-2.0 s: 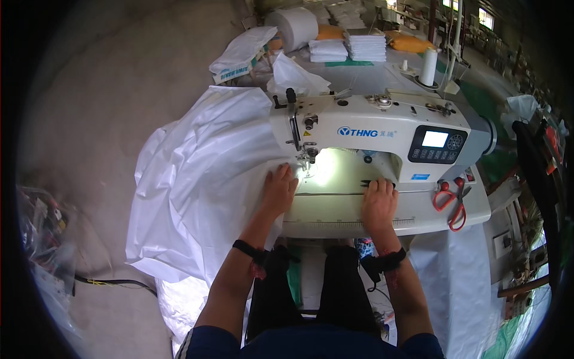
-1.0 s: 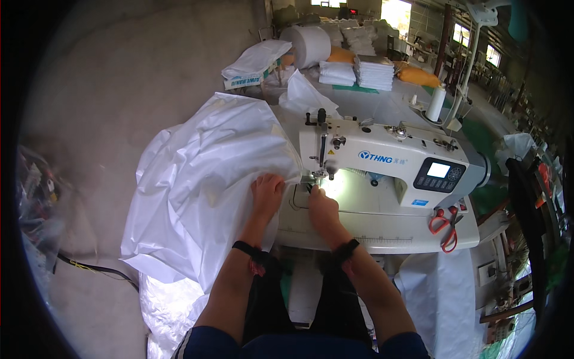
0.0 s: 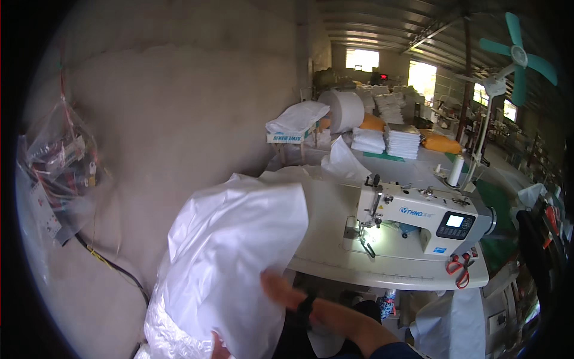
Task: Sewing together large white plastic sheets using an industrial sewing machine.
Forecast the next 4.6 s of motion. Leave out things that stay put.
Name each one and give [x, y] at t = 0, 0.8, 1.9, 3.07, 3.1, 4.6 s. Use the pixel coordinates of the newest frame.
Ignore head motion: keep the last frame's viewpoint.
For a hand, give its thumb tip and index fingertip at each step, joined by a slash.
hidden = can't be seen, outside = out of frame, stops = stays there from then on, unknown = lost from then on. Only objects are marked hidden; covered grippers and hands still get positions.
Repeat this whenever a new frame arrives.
white woven plastic bag: [238, 256] [161, 316] [300, 156] stops
black thread snips: [367, 247] [365, 244] [403, 235] hidden hidden [407, 241]
white woven plastic sheet: hidden [282, 296] [282, 296] [266, 295] [266, 293] [275, 323]
left hand: [215, 335]/[211, 336] [117, 259]/[117, 262] [247, 289]/[248, 289] [278, 287]/[273, 280] [276, 286]/[271, 278] [180, 208]/[168, 195]
right hand: [265, 283]/[265, 281] [362, 246]/[369, 246] [394, 244]/[399, 242] [336, 282]/[336, 258] [336, 281]/[336, 258] [332, 265]/[329, 259]

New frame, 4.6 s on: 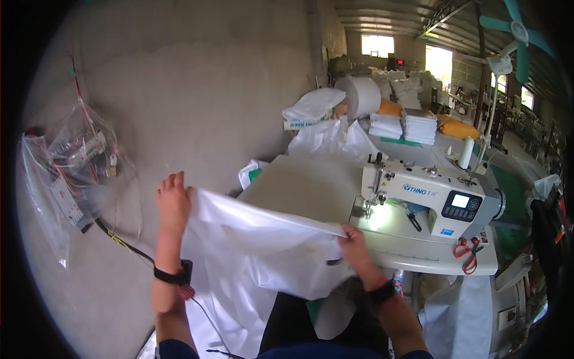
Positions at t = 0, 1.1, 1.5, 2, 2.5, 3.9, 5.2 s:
white woven plastic sheet: [247, 260] [294, 263] [332, 275] [321, 273] [300, 260] [303, 260] [344, 279]
clear plastic liner sheet: [217, 256] [217, 256] [217, 256] [217, 256] [199, 275] [218, 218] [307, 277]
left hand: [193, 184]/[182, 172] [216, 149]/[214, 156] [330, 223]/[327, 206] [310, 223]/[299, 212] [238, 247]/[233, 251] [235, 167]/[239, 166] [286, 239]/[274, 226]
right hand: [333, 239]/[332, 234] [469, 316]/[471, 313] [454, 340]/[458, 345] [385, 239]/[383, 230] [313, 211]/[315, 197] [282, 213]/[277, 212] [477, 340]/[481, 337]

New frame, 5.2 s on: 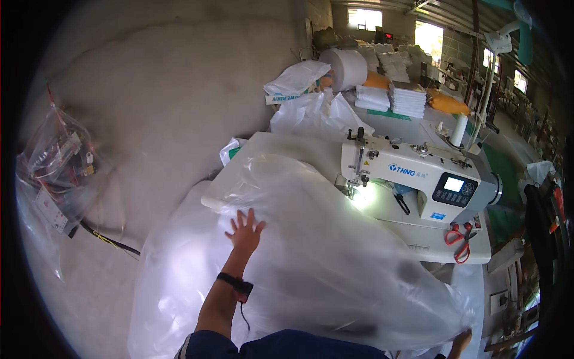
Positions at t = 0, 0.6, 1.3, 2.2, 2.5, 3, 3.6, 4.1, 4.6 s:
white woven plastic sheet: [327, 265] [310, 258] [293, 264] [286, 261] [288, 260] [286, 264] [292, 264] [295, 258] [292, 262]
clear plastic liner sheet: [287, 265] [301, 251] [315, 259] [325, 272] [330, 279] [308, 293] [321, 272] [324, 257] [321, 254]
left hand: [263, 225]/[250, 211] [316, 196]/[311, 183] [320, 220]/[324, 208] [335, 199]/[331, 197] [340, 204]/[336, 205] [336, 203]/[330, 204] [343, 203]/[338, 209] [348, 202]/[346, 199] [347, 207]/[351, 202]
right hand: [468, 329]/[472, 326] [366, 237]/[368, 221] [338, 256]/[340, 252] [319, 260]/[332, 239] [347, 223]/[355, 220] [339, 221]/[343, 229] [343, 224]/[347, 209] [346, 221]/[347, 220] [347, 216]/[351, 210]

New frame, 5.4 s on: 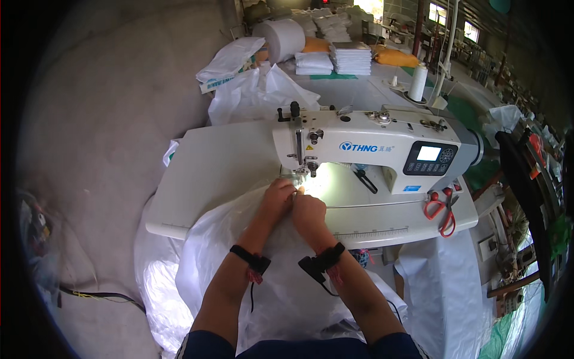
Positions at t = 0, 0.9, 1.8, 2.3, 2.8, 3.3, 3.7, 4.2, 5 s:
white woven plastic sheet: [256, 265] [252, 280] [249, 269] [249, 261] [251, 249] [225, 264] [225, 250] [231, 236] [220, 234]
clear plastic liner sheet: [269, 274] [262, 280] [257, 273] [257, 270] [256, 264] [225, 259] [211, 256] [227, 255] [246, 261]
left hand: [295, 194]/[297, 189] [299, 284]/[293, 283] [254, 295]/[243, 277] [245, 340]/[231, 320] [228, 332]/[216, 317] [116, 289]/[105, 275] [149, 229]/[150, 211] [207, 214]/[200, 206] [193, 233]/[179, 226]
right hand: [299, 204]/[303, 196] [313, 276]/[306, 276] [297, 265]/[303, 245] [294, 245]/[301, 229] [311, 226]/[312, 209] [297, 237]/[300, 220] [288, 236]/[300, 217] [291, 240]/[301, 221] [311, 277]/[311, 264]

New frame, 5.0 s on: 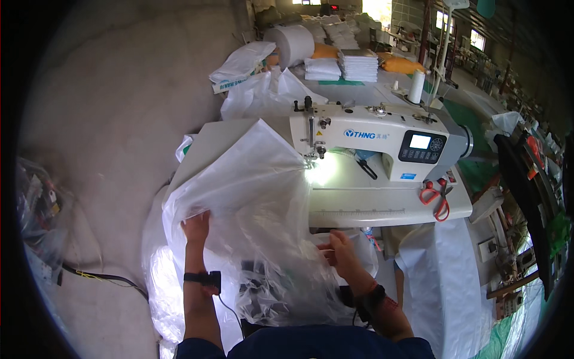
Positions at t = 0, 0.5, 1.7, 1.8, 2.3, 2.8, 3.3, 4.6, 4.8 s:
white woven plastic sheet: [233, 215] [232, 217] [242, 210] [238, 218] [209, 225] [227, 236] [237, 229] [245, 210] [245, 214]
clear plastic liner sheet: [256, 242] [259, 243] [234, 227] [221, 223] [197, 196] [200, 228] [201, 234] [223, 222] [227, 222]
left hand: [208, 213]/[195, 207] [238, 280]/[235, 278] [192, 248]/[193, 247] [153, 239]/[153, 236] [215, 200]/[212, 195] [164, 239]/[166, 231] [220, 233]/[226, 225] [295, 194]/[292, 192] [293, 196]/[290, 198]
right hand: [317, 249]/[318, 240] [299, 265]/[299, 250] [340, 314]/[333, 292] [315, 305]/[314, 279] [251, 267]/[252, 259] [285, 277]/[284, 277] [275, 243]/[269, 238] [470, 133]/[468, 133] [465, 164]/[468, 159]

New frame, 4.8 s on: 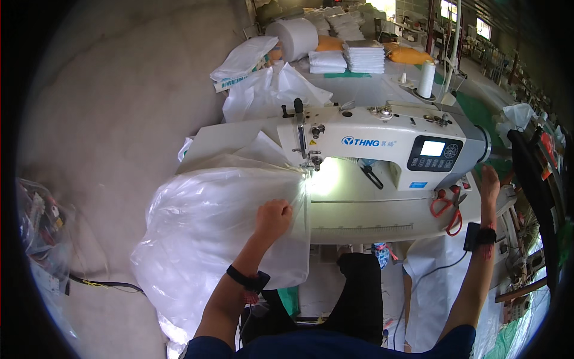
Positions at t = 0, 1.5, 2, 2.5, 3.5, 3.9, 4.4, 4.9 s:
white woven plastic sheet: [238, 229] [230, 232] [227, 237] [229, 253] [229, 260] [229, 250] [228, 234] [230, 225]
clear plastic liner sheet: [220, 238] [221, 241] [218, 241] [220, 258] [219, 261] [219, 251] [219, 239] [224, 225]
left hand: [289, 208]/[286, 210] [296, 187]/[295, 173] [277, 222]/[273, 212] [216, 248]/[205, 242] [302, 286]/[298, 283] [257, 270]/[250, 258] [225, 231]/[219, 217] [227, 196]/[224, 189]
right hand: [481, 168]/[484, 162] [294, 267]/[289, 267] [291, 280]/[288, 278] [276, 337]/[267, 326] [304, 263]/[309, 250] [302, 269]/[305, 249] [307, 243]/[310, 227] [307, 206]/[313, 193]

